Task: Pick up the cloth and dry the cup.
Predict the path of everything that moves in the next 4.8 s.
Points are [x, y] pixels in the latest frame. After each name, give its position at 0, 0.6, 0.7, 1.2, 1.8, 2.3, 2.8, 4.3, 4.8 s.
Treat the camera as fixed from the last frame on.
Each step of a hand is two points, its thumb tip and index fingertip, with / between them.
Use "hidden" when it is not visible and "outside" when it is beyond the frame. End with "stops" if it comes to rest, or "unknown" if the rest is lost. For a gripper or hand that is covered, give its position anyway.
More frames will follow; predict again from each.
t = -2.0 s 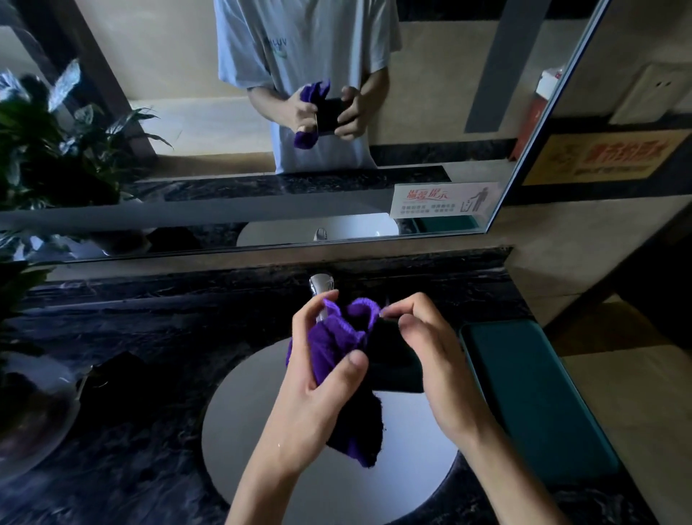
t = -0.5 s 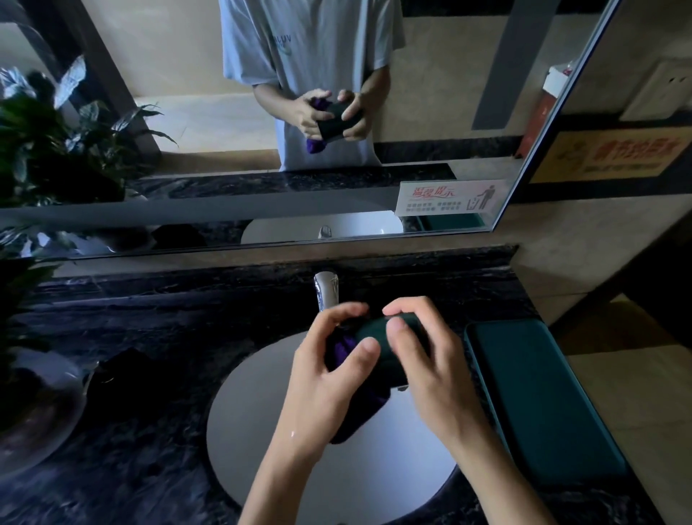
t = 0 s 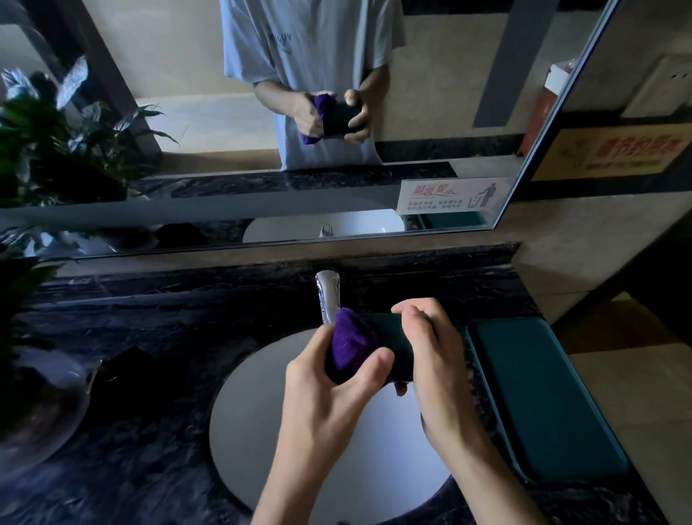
purple cloth: [349, 344] [334, 327] [343, 329] [336, 335] [351, 358] [340, 359] [338, 358] [335, 375] [344, 376]
dark green cup: [389, 344] [386, 351] [390, 346] [387, 344] [390, 357] [379, 357] [382, 358] [379, 366] [383, 365]
left hand: [385, 348]/[374, 350] [372, 311]/[351, 354] [380, 322]/[370, 350] [369, 328]/[360, 352] [388, 375]/[386, 382] [385, 372]/[384, 381] [380, 373]/[385, 370] [388, 381]/[381, 358] [389, 394]/[363, 381]
right hand: [406, 311]/[389, 316] [397, 335]/[385, 317] [404, 325]/[389, 312] [382, 331]/[379, 314] [394, 315]/[386, 340] [389, 317]/[375, 335] [388, 338]/[372, 324] [387, 353]/[374, 331] [384, 344]/[379, 337]

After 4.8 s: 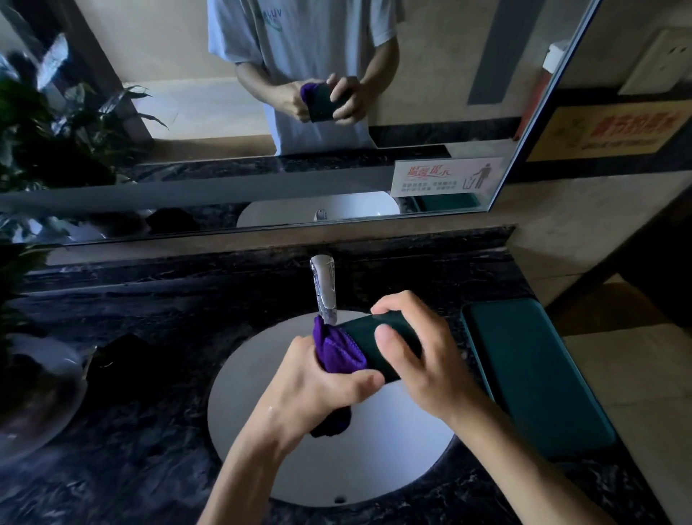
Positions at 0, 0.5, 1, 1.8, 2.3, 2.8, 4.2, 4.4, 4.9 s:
purple cloth: [337, 355] [335, 355] [356, 377] [329, 337] [320, 355] [315, 309] [389, 359] [398, 352] [399, 336]
dark green cup: [376, 344] [377, 346] [384, 364] [378, 344] [387, 353] [424, 314] [340, 320] [352, 317] [366, 301]
left hand: [381, 371]/[356, 361] [379, 371]/[352, 368] [378, 395]/[403, 402] [350, 344]/[342, 360] [343, 332]/[338, 354] [280, 307]/[305, 290] [341, 310]/[344, 294] [345, 317]/[320, 285] [383, 323]/[350, 290]
right hand: [377, 323]/[372, 317] [384, 319]/[376, 320] [374, 324]/[379, 363] [359, 357]/[360, 314] [388, 366]/[380, 318] [444, 298]/[413, 309] [418, 330]/[361, 295] [384, 322]/[381, 310] [393, 295]/[387, 314]

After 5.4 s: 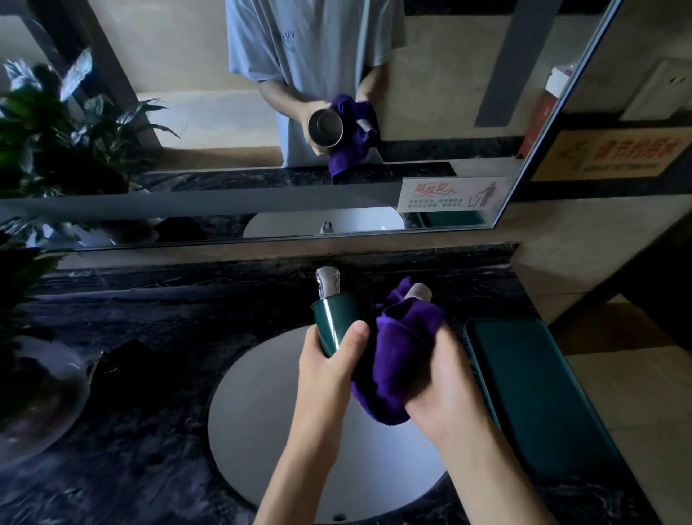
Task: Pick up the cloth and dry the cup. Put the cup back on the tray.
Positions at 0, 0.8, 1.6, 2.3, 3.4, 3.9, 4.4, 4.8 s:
purple cloth: [397, 352] [395, 352] [391, 352] [413, 384] outside outside outside outside
dark green cup: [345, 325] [345, 328] [354, 344] [357, 378] outside outside outside outside
left hand: [368, 327]/[361, 325] [371, 322]/[356, 321] [339, 329]/[348, 342] [359, 357]/[368, 347] outside outside/[382, 506] outside/[403, 512] outside/[399, 509]
right hand: [398, 301]/[386, 307] [388, 319]/[365, 330] [385, 323]/[386, 309] [405, 336]/[385, 332] outside/[450, 524] [496, 513]/[505, 508] outside/[510, 519] outside/[431, 519]

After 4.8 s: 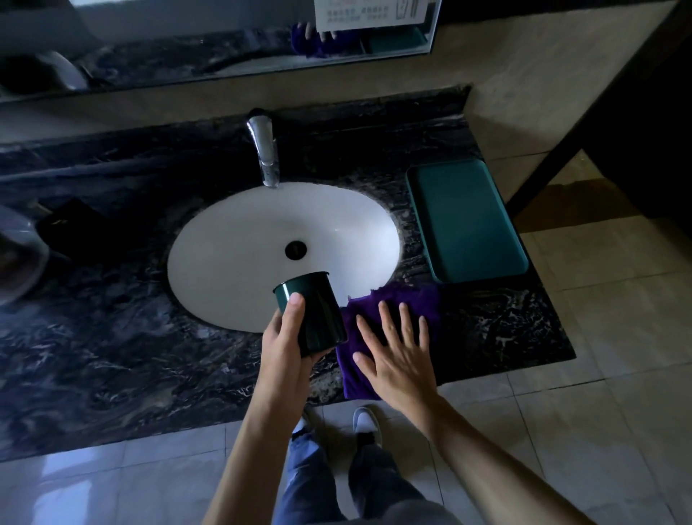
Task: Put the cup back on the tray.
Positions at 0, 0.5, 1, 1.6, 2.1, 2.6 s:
purple cloth: [385, 338] [379, 357] stops
dark green cup: [311, 313] [327, 309] [364, 287] [478, 204] stops
left hand: [300, 295]/[315, 292] [337, 301]/[327, 284] [382, 306]/[346, 268] [419, 321]/[400, 289] [418, 319]/[399, 286] [418, 314]/[400, 281]
right hand: [357, 356]/[362, 322] [366, 308]/[366, 293] [360, 311]/[370, 264] [460, 220]/[491, 195] [465, 221]/[494, 198] [464, 219]/[510, 197]

